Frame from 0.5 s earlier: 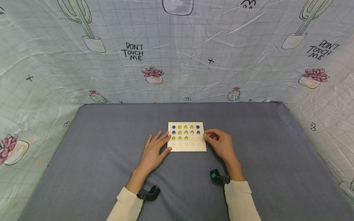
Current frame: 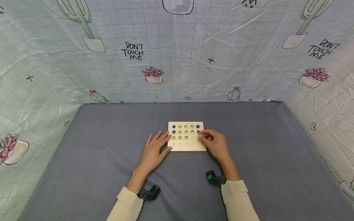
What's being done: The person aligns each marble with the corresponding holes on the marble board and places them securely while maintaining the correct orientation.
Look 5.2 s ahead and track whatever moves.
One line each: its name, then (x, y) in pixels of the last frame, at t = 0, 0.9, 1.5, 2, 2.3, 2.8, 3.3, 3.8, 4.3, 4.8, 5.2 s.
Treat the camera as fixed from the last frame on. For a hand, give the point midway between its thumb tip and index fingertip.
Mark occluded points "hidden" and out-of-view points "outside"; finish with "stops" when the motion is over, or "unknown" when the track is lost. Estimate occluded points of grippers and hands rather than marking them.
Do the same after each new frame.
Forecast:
green glass marble: (200, 136) (195, 137) stops
right hand: (198, 136) (193, 138) (192, 138) (192, 139) (192, 139) (198, 135) (204, 133) (209, 133) (212, 133) (212, 135) (212, 136)

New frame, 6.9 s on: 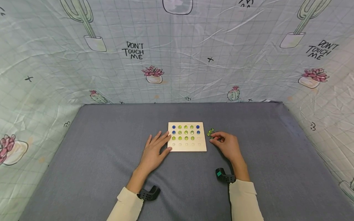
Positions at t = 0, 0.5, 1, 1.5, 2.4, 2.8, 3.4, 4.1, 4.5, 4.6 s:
green glass marble: (212, 138) (212, 138) (211, 136) (207, 136) (201, 138) stops
right hand: (210, 139) (210, 138) (209, 137) (205, 137) (199, 139) (197, 139) (197, 139) (197, 139) (198, 137) (199, 137)

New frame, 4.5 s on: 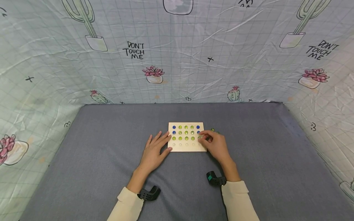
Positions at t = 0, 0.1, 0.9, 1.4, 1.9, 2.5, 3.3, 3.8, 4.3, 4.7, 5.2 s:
green glass marble: hidden hidden hidden (215, 134) (216, 134) (215, 134) (216, 136) (214, 135) (209, 135) (205, 135) (202, 136)
right hand: (198, 137) (199, 137) (211, 131) (215, 131) (214, 134) (213, 135) (213, 136) (213, 135) (207, 135) (204, 136) (200, 136)

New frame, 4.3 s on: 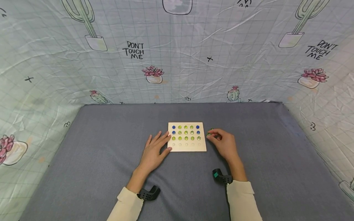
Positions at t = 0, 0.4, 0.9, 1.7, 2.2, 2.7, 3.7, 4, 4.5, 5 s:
green glass marble: (209, 134) (205, 135) (202, 135) (193, 137) (187, 139) (179, 142) (175, 143) stops
right hand: (207, 135) (203, 135) (200, 136) (191, 137) (184, 139) (176, 143) (172, 144) stops

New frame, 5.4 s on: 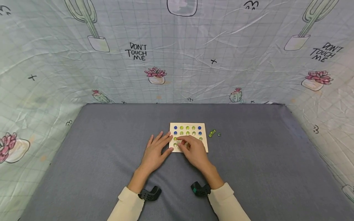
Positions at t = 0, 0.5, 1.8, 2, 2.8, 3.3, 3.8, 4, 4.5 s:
right hand: (176, 142) (188, 136) (208, 134) (208, 135) stops

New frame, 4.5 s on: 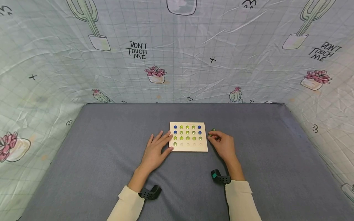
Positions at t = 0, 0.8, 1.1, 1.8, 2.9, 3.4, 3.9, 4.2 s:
green glass marble: (210, 136) (210, 136) (210, 136) (205, 135) (192, 138) (186, 141) (183, 144) (183, 144)
right hand: (208, 136) (208, 136) (208, 136) (203, 135) (189, 139) (184, 142) (181, 143) (180, 144)

